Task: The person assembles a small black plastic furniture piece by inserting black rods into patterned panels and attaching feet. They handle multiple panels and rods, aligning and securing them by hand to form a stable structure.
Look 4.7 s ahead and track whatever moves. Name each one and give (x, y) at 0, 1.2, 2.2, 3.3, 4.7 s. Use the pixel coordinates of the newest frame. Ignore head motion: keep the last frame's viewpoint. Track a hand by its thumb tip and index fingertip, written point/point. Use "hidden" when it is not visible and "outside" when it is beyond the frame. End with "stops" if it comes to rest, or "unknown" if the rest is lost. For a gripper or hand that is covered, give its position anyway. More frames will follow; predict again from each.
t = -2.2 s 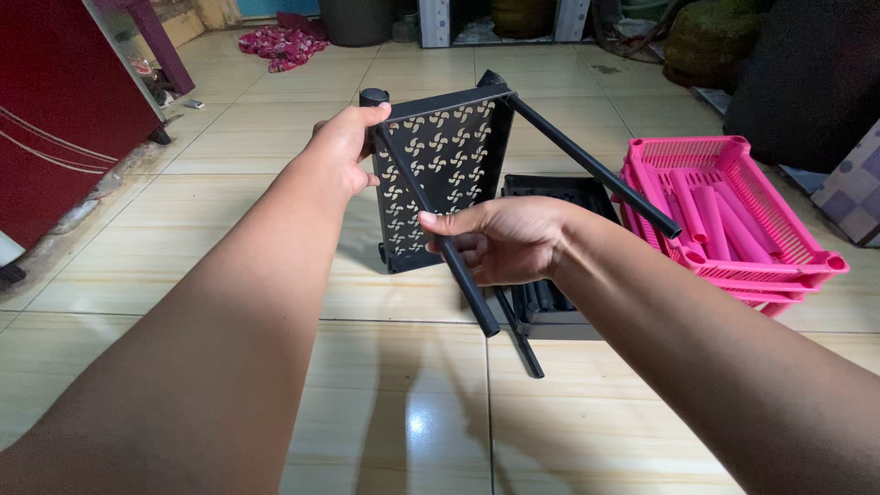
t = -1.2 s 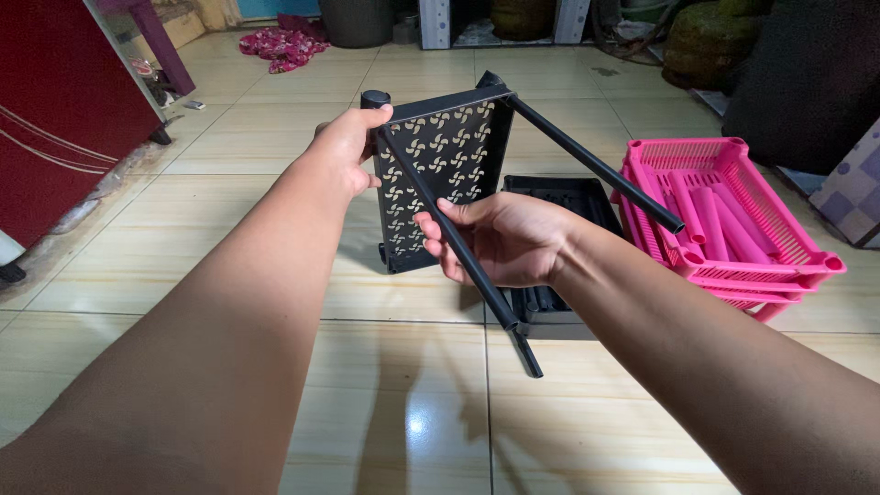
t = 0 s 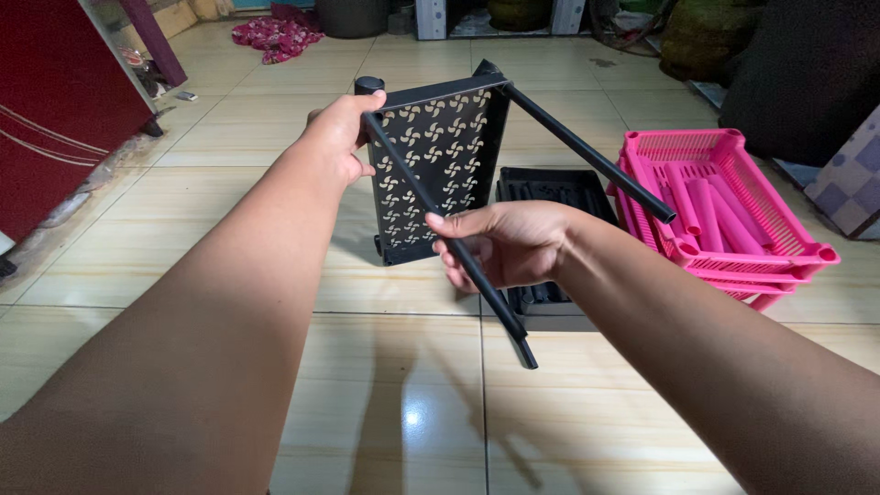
black patterned tray panel: (435, 168) (388, 169) (371, 176) (405, 145) (420, 137)
black plastic rod: (588, 153) (512, 150) (366, 249) (456, 185) (471, 188)
black plastic rod: (510, 319) (495, 282) (486, 225) (489, 289) (457, 297)
black caster wheel: (487, 69) (414, 55) (314, 81) (489, 12) (561, 255)
left hand: (382, 94)/(377, 100) (359, 67)/(341, 36) (313, 82)/(314, 119) (488, 6)/(475, 26) (483, 111)/(498, 112)
right hand: (434, 221)/(448, 241) (513, 129)/(487, 148) (367, 257)/(354, 246) (458, 160)/(436, 158) (567, 212)/(597, 222)

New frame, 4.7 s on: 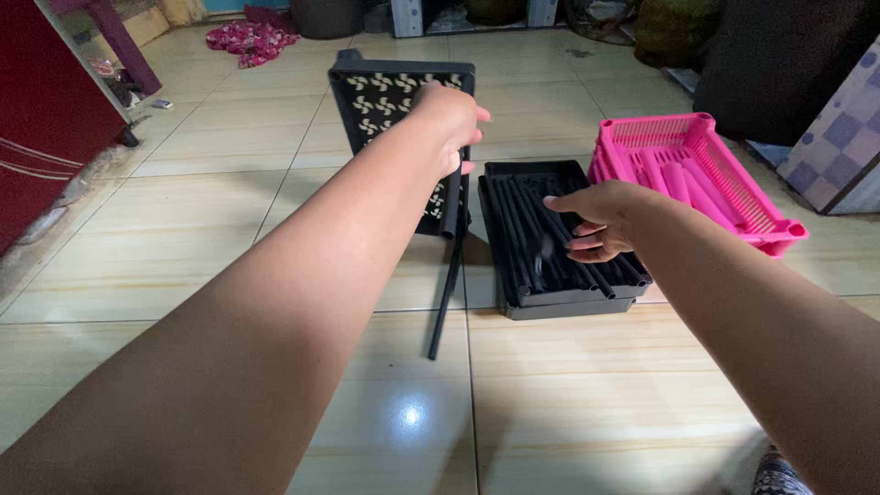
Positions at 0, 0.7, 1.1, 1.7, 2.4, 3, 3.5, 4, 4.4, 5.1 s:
black patterned tray panel: (399, 138) (341, 158) (346, 171) (391, 203) (395, 204) (396, 203) (396, 203) (401, 201) (399, 199) (402, 193)
black plastic rod: (452, 186) (392, 157) (447, 155) (522, 224) (541, 224) (534, 225) (531, 227) (527, 231) (533, 231) (545, 233)
black plastic rod: (445, 296) (489, 281) (469, 267) (478, 354) (486, 347) (484, 346) stops
left hand: (460, 108)/(475, 108) (306, 68)/(267, 58) (342, 100)/(344, 76) (439, 116)/(431, 108) (454, 119)/(444, 109) (450, 122)/(442, 108) (451, 121)/(446, 108) (450, 122)/(446, 107) (452, 124)/(448, 110) (455, 117)/(450, 106)
right hand: (549, 204)/(580, 213) (418, 174)/(395, 183) (466, 148)/(420, 161) (476, 136)/(439, 136) (490, 132)/(455, 150) (477, 126)/(450, 142) (479, 126)/(459, 158) (477, 127)/(463, 156) (476, 134)/(466, 161) (472, 138)/(473, 168)

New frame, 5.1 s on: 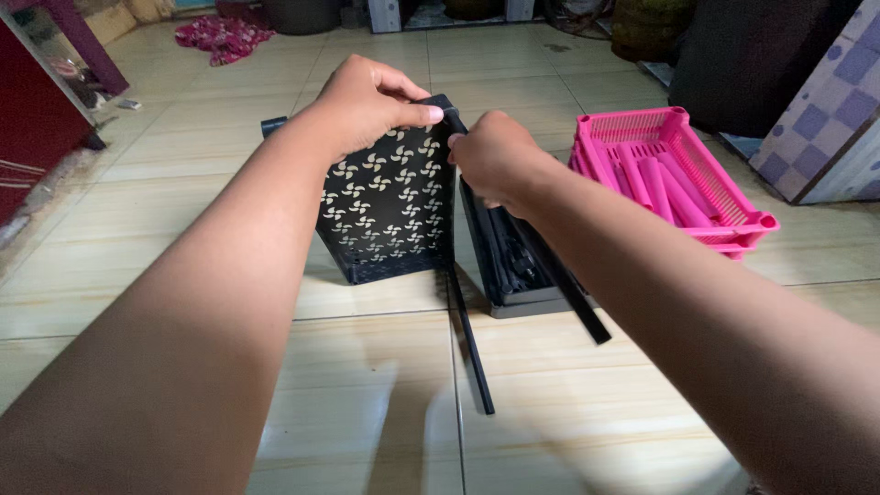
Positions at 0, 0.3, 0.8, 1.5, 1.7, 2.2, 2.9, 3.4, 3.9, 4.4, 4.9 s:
black patterned tray panel: (382, 193) (380, 192) (381, 191) (384, 191) (385, 191) (385, 191) (382, 192) (384, 192) (382, 191) (313, 186) (300, 188)
black plastic rod: (528, 231) (512, 234) (521, 226) (522, 230) (521, 232) (517, 232) (513, 238) (572, 267) (519, 230) (517, 204) (517, 204)
black plastic rod: (470, 340) (469, 342) (471, 340) (472, 342) (473, 342) (473, 341) (471, 343) (472, 344) (472, 344) (412, 366) (450, 336)
left hand: (434, 115)/(429, 103) (434, 117)/(430, 103) (436, 116)/(430, 101) (438, 117)/(433, 102) (439, 116)/(434, 101) (439, 115)/(432, 102) (438, 115)/(431, 102) (437, 117)/(431, 104) (422, 137)/(426, 106) (270, 104)/(292, 73) (218, 106)/(238, 80)
right hand: (452, 136)/(454, 167) (467, 128)/(440, 143) (470, 131)/(438, 151) (486, 134)/(449, 157) (475, 141)/(457, 157) (462, 138)/(460, 167) (459, 167)/(466, 178) (536, 205)/(548, 202) (542, 199)/(537, 191) (470, 259)/(480, 241) (473, 248)/(485, 267)

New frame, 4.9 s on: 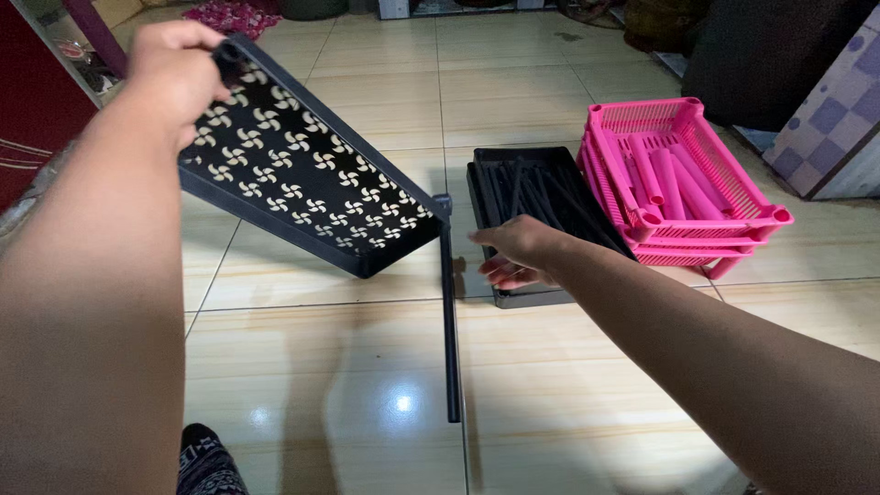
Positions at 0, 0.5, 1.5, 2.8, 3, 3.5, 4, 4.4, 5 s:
black patterned tray panel: (300, 168) (323, 144) (428, 150) (418, 146) (414, 141) (415, 144) (411, 135) (410, 141) (416, 143)
black plastic rod: (450, 319) (499, 183) (440, 230) (447, 192) (449, 186) (444, 189) (439, 171) (435, 180) (438, 189)
black caster wheel: hidden hidden (480, 54) (452, 36) (442, 32) (447, 35) (435, 28) (441, 31) (454, 34)
left hand: (216, 82)/(236, 56) (195, 162)/(188, 153) (362, 68)/(386, 94) (361, 87)/(374, 107) (357, 84)/(371, 104) (359, 85)/(371, 103) (359, 84)/(369, 101) (356, 91)/(329, 58) (366, 89)/(369, 72)
right hand: (473, 231)/(485, 251) (473, 88)/(440, 89) (424, 158)/(385, 184) (425, 150)/(395, 157) (415, 158)/(399, 185) (422, 149)/(384, 166) (419, 157)/(423, 180) (422, 151)/(389, 181) (412, 163)/(408, 192)

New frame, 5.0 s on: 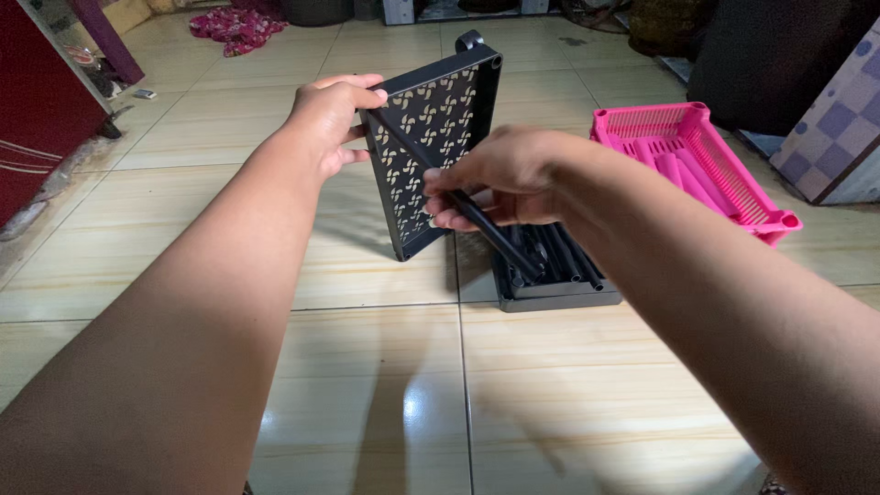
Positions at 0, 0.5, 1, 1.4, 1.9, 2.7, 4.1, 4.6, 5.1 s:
black plastic rod: (455, 194) (460, 196) (470, 194) (468, 190) (467, 197) (478, 195) (478, 195) (482, 180) (577, 242)
black caster wheel: (469, 41) (478, 44) (473, 42) (467, 39) (473, 42) (475, 42) (470, 40) (464, 36) (441, 30)
left hand: (381, 95)/(383, 78) (391, 98)/(392, 79) (392, 96)/(392, 79) (389, 95)/(389, 78) (390, 97)/(391, 78) (394, 96)/(394, 77) (394, 98)/(394, 77) (391, 93)/(388, 73) (366, 92)/(361, 76)
right hand: (429, 168)/(424, 197) (437, 198)/(444, 202) (457, 159)/(432, 183) (443, 155)/(437, 181) (449, 172)/(431, 202) (453, 157)/(432, 184) (442, 178)/(460, 193) (475, 156)/(450, 189) (531, 211)/(539, 230)

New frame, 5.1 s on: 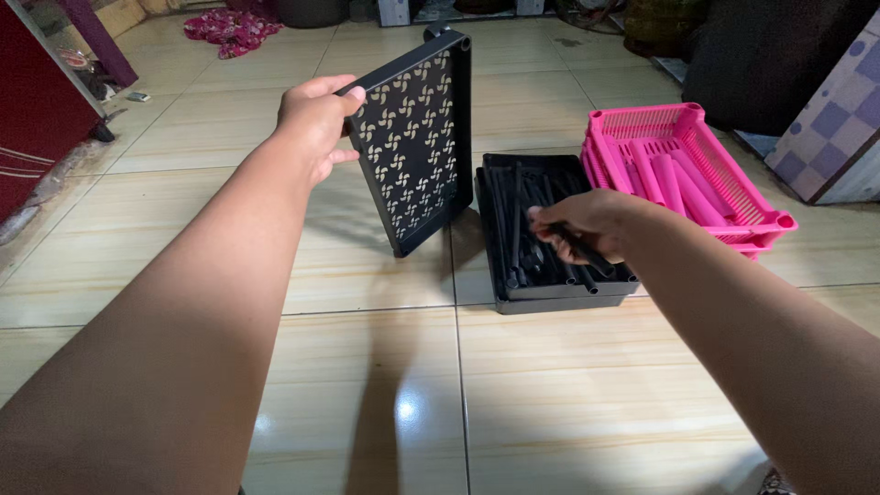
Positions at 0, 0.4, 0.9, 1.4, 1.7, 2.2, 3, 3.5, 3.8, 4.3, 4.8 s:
black patterned tray panel: (414, 140) (389, 150) (368, 174) (347, 182) (378, 207) (398, 212) (407, 213) (410, 213) (411, 214) (410, 210) (419, 214)
black caster wheel: (436, 32) (404, 29) (399, 78) (382, 142) (403, 153) (424, 141) (444, 170) (446, 144) (446, 143) (444, 154) (461, 165)
left hand: (361, 94)/(356, 78) (291, 130)/(308, 112) (281, 122)/(283, 128) (309, 80)/(281, 57) (362, 93)/(323, 68) (399, 91)/(360, 75) (413, 92)/(375, 73) (416, 91)/(380, 74) (418, 91)/(382, 73) (414, 91)/(378, 73) (422, 91)/(387, 73)
right hand: (528, 211)/(536, 230) (504, 157)/(531, 146) (392, 152)/(418, 124) (333, 183)/(362, 185) (416, 135)/(396, 192) (434, 136)/(424, 130) (423, 141)/(430, 162) (486, 50)/(461, 80) (475, 84)/(465, 132) (431, 165)/(425, 149) (429, 147)/(430, 143)

